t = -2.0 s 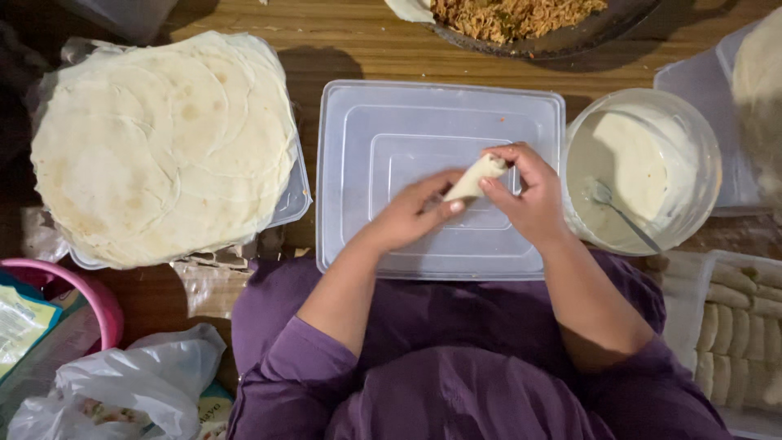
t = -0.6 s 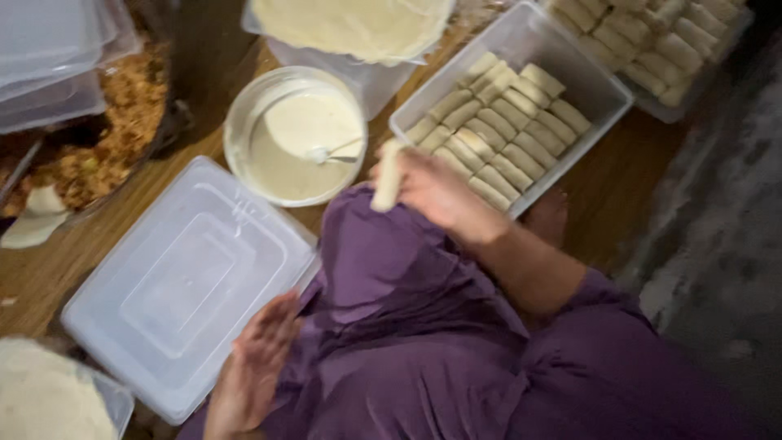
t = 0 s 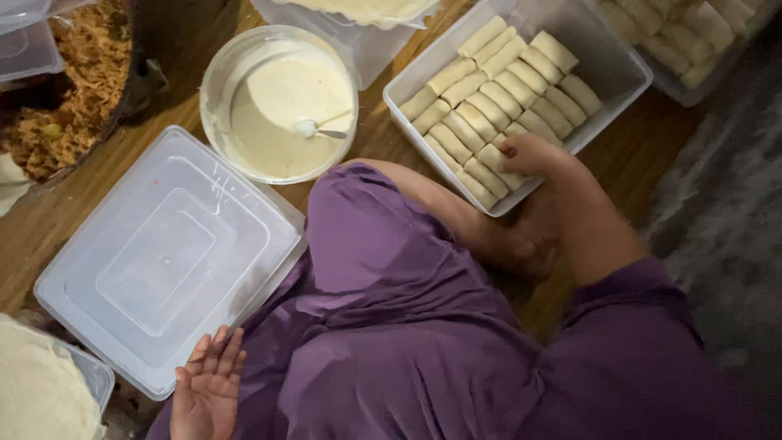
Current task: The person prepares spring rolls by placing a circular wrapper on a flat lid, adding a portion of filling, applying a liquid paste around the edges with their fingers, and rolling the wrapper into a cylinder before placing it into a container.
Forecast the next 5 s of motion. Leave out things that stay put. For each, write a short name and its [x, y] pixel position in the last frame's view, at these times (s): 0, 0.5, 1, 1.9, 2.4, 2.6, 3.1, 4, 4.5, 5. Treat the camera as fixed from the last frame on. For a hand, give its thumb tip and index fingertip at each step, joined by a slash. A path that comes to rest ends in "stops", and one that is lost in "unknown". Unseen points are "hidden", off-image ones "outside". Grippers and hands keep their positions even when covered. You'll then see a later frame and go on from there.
round wrapper with a tear: outside outside outside outside outside outside outside [91, 435] [224, 344] [247, 340]
left hand: [179, 370]/[208, 339] [93, 374]/[106, 353] outside outside outside outside outside outside [201, 368]/[197, 353] [216, 361]/[227, 351]
right hand: [501, 169]/[509, 161] [454, 168]/[444, 145] [269, 228]/[259, 222] [279, 216]/[269, 208] [281, 216]/[271, 207] [278, 219]/[270, 210] [280, 223]/[273, 215] [105, 434]/[50, 410] [205, 371]/[216, 356] [235, 337]/[232, 328]

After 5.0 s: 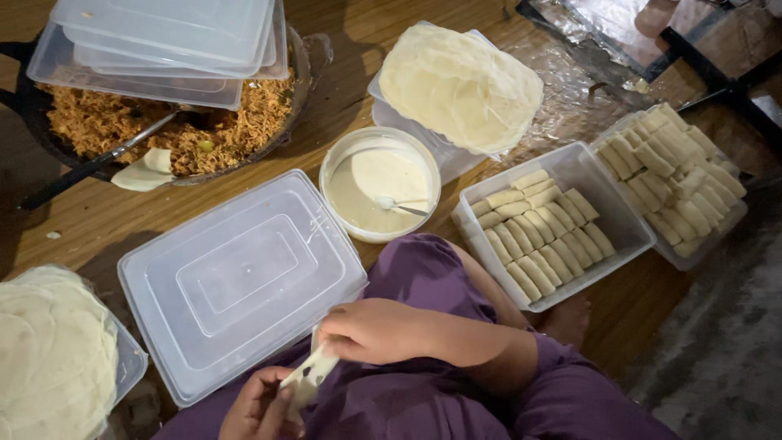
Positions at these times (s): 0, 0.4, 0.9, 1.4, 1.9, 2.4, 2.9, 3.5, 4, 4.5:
round wrapper with a tear: [308, 374] [316, 364] [298, 353] [241, 276] [264, 274] [265, 296] [294, 320] [266, 270] [266, 278] [256, 276]
left hand: [287, 388]/[295, 381] [274, 376]/[271, 366] [252, 349]/[252, 343] [245, 321]/[243, 315] [225, 299]/[220, 295] [242, 288]/[244, 286] [242, 349]/[238, 340] [209, 283]/[218, 288] [229, 328]/[228, 323] [128, 295]/[120, 289]
right hand: [333, 352]/[326, 347] [321, 340]/[327, 339] [289, 324]/[296, 324] [273, 300]/[265, 298] [274, 255]/[274, 242] [254, 293]/[243, 260] [287, 315]/[298, 321] [253, 268]/[268, 263] [277, 347]/[269, 333] [262, 225]/[258, 219]

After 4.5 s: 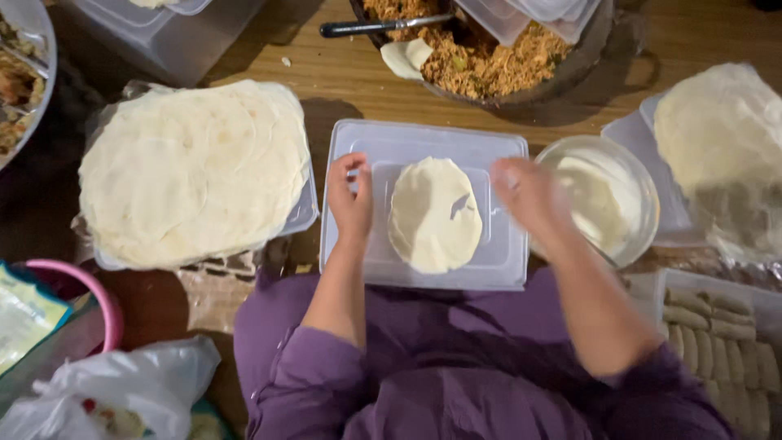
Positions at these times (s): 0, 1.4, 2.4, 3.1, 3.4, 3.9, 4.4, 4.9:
small orange spoon: hidden [512, 85] [450, 172] [473, 160] [528, 85] hidden hidden hidden
portion of orange shredded filling: hidden hidden [442, 182] [425, 216] [425, 218] [425, 227] stops
left hand: [364, 166]/[361, 157] [342, 140]/[342, 136] [381, 165]/[378, 155] [428, 223]/[420, 208] [418, 208]/[413, 209] [422, 225]/[409, 224] [416, 215]/[409, 224] [408, 207]/[404, 203]
right hand: [496, 180]/[494, 171] [505, 76]/[514, 72] [445, 181]/[448, 172] [478, 162]/[482, 152] [530, 85]/[537, 76] [428, 235]/[428, 221] [505, 87]/[516, 86] [490, 136]/[489, 137]

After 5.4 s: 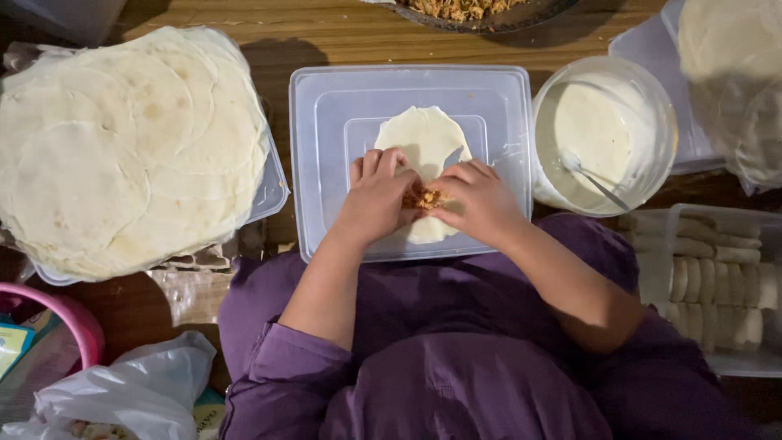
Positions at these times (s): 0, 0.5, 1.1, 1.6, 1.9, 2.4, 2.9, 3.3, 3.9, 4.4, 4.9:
metal spoon: [594, 181] [594, 181] [608, 163] [617, 152] [609, 180] [618, 204] [544, 194] [486, 191] [601, 188] stops
left hand: [420, 215]/[412, 194] [422, 204]/[414, 190] [410, 204]/[401, 188] [396, 152]/[386, 143] [395, 151]/[388, 142] [394, 150]/[387, 141] [381, 163]/[375, 153] [388, 177]/[384, 167] [396, 184]/[399, 179] [416, 195]/[415, 191] [397, 243]/[390, 234]
right hand: [434, 209]/[435, 190] [440, 193]/[443, 193] [532, 149]/[533, 134] [632, 163]/[632, 171] [622, 180]/[627, 188] [637, 200]/[637, 206] [574, 212]/[566, 205] [514, 212]/[504, 198] [511, 188]/[503, 170] [454, 177]/[445, 167] unknown

